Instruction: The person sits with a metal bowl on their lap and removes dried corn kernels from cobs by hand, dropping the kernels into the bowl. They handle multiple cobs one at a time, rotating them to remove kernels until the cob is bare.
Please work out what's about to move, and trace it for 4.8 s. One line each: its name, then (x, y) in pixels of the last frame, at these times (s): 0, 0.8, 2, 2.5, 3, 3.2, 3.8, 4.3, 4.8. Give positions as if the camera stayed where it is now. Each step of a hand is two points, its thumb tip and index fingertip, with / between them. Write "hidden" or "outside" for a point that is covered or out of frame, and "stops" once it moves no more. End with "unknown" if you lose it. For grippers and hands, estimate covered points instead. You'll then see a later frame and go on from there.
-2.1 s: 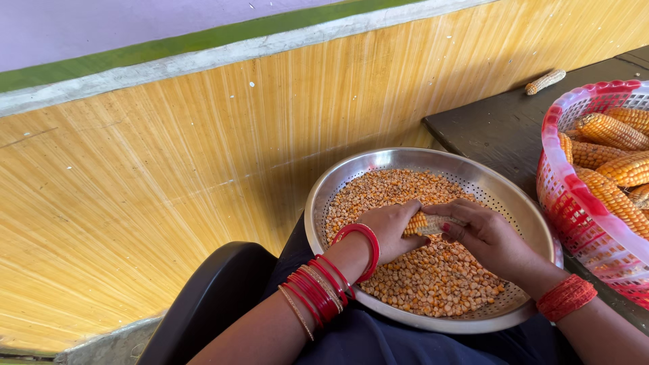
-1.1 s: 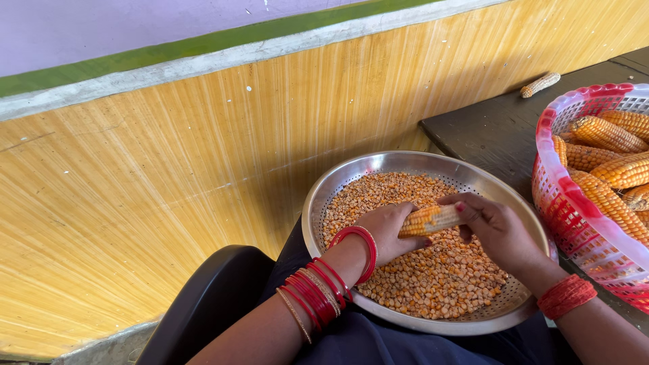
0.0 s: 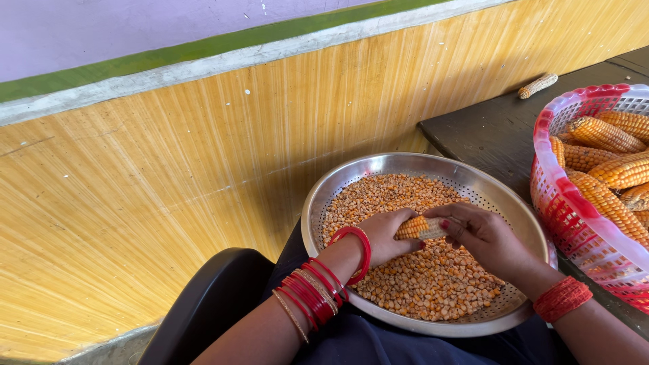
left hand: (425, 247)/(414, 223) (424, 255)/(408, 223) (426, 233)/(411, 228) (429, 255)/(405, 226) (429, 234)/(410, 220) (436, 243)/(406, 217) (426, 231)/(411, 217) (423, 231)/(416, 220) (419, 232)/(413, 230)
right hand: (443, 224)/(430, 216) (435, 235)/(425, 219) (450, 215)/(438, 212) (439, 226)/(430, 215) (444, 222)/(435, 211) (442, 223)/(431, 214) (447, 220)/(437, 210) (453, 214)/(441, 210) (452, 216)/(439, 210)

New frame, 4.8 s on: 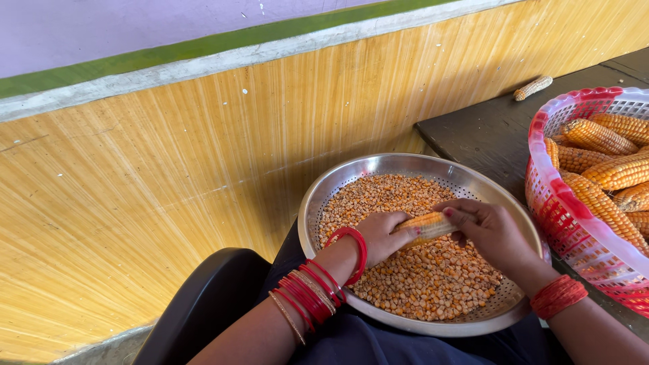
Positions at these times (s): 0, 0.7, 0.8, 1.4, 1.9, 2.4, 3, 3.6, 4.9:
partly shelled corn cob: (427, 226) (427, 226) (427, 226) (429, 225) (429, 226) (428, 226) (427, 230) (433, 229) (411, 223)
left hand: (415, 231)/(409, 229) (433, 247)/(403, 214) (431, 255)/(405, 219) (418, 228)/(407, 232) (423, 233)/(410, 221) (427, 244)/(410, 221) (430, 257)/(403, 238) (436, 256)/(414, 217) (401, 252)/(378, 201)
right hand: (449, 216)/(436, 210) (445, 219)/(435, 215) (448, 215)/(437, 212) (452, 212)/(440, 212) (449, 214)/(438, 212) (450, 213)/(439, 212) (435, 241)/(428, 229) (501, 232)/(504, 216) (425, 222)/(406, 215)

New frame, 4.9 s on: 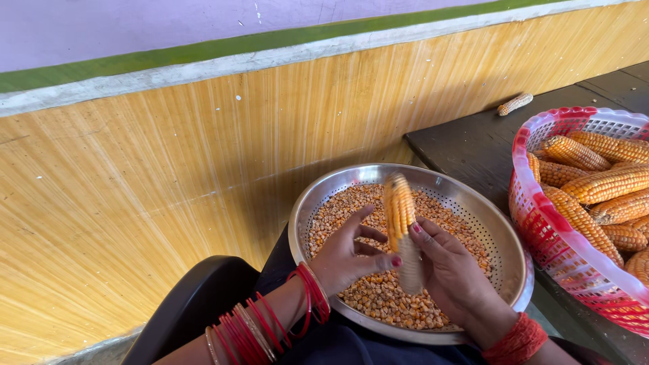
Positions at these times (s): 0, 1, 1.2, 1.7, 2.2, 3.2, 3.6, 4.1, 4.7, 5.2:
partly shelled corn cob: (403, 232) (403, 255) (404, 254) (406, 255) (404, 253) (420, 222) (416, 221) (432, 209) (424, 220) (425, 219)
left hand: (395, 261)/(370, 209) (397, 293)/(394, 239) (393, 293)/(395, 240) (394, 292)/(394, 236) (402, 292)/(394, 236) (415, 252)/(415, 204) (409, 246)/(410, 204) (426, 246)/(416, 193) (419, 255)/(408, 206) (416, 256)/(408, 207)
right hand: (417, 231)/(398, 223) (414, 257)/(404, 257) (427, 248)/(411, 254) (430, 247)/(415, 255) (421, 246)/(413, 235) (438, 210)/(435, 205) (437, 218)/(430, 204) (445, 202)/(430, 208) (431, 220)/(428, 222) (430, 223)/(433, 219)

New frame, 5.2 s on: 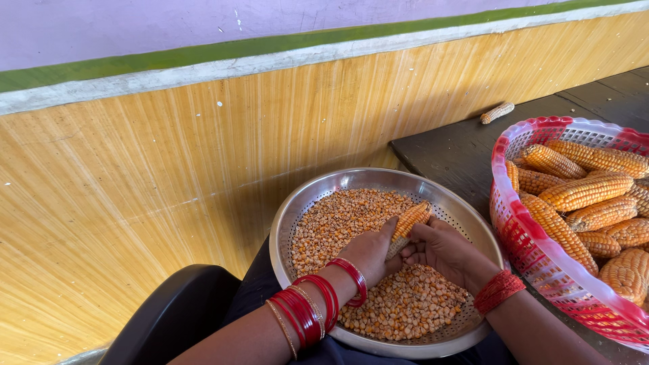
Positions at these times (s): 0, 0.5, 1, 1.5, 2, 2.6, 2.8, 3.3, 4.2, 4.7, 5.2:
right hand: (412, 231)/(416, 228) (413, 229)/(411, 229) (412, 230)/(411, 225) (413, 224)/(410, 229) (414, 226)/(408, 227) (419, 220)/(411, 228) (415, 225)/(409, 224) (419, 217)/(409, 227) (413, 224)/(410, 229) stops

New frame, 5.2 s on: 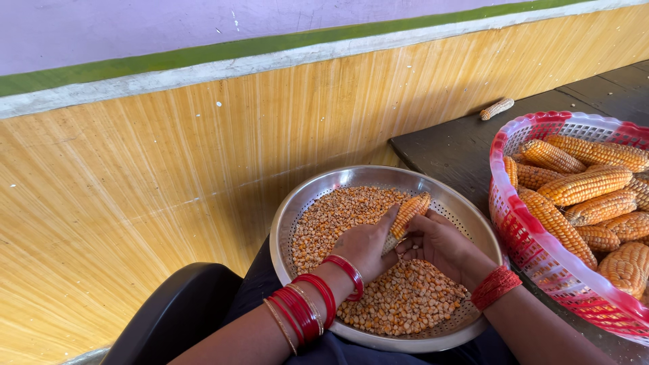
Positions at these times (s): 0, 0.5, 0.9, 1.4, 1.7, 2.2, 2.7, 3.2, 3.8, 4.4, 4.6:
left hand: (394, 258)/(390, 204) (392, 260)/(390, 207) (393, 257)/(389, 202) (393, 255)/(388, 200) (392, 255)/(388, 202) (393, 256)/(388, 200) (395, 256)/(387, 201) (395, 257)/(391, 205) (405, 237)/(403, 225) (406, 238)/(400, 231) (407, 237)/(400, 232)
right hand: (412, 224)/(408, 224) (407, 228)/(408, 226) (406, 227)/(405, 216) (404, 227)/(404, 215) (402, 229)/(402, 214) (401, 230)/(403, 212) (397, 231)/(401, 213) (421, 206)/(412, 209) (431, 199)/(415, 197) (421, 203)/(409, 201) (421, 201)/(407, 198)

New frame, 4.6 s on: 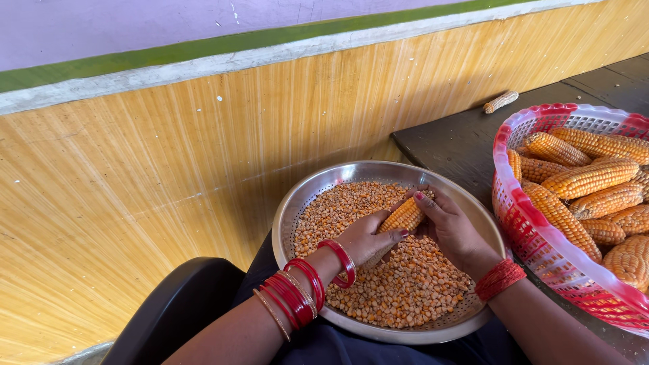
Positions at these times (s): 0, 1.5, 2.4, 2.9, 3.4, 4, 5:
left hand: (407, 231)/(401, 227) (404, 230)/(404, 229) (404, 247)/(395, 232) (405, 250)/(396, 229) (409, 245)/(407, 236) (409, 235)/(411, 237) (408, 261)/(405, 241)
right hand: (422, 196)/(408, 193) (421, 198)/(410, 198) (420, 199)/(410, 201) (420, 198)/(410, 200) (423, 199)/(414, 203) (427, 199)/(417, 202) (412, 205)/(410, 210)

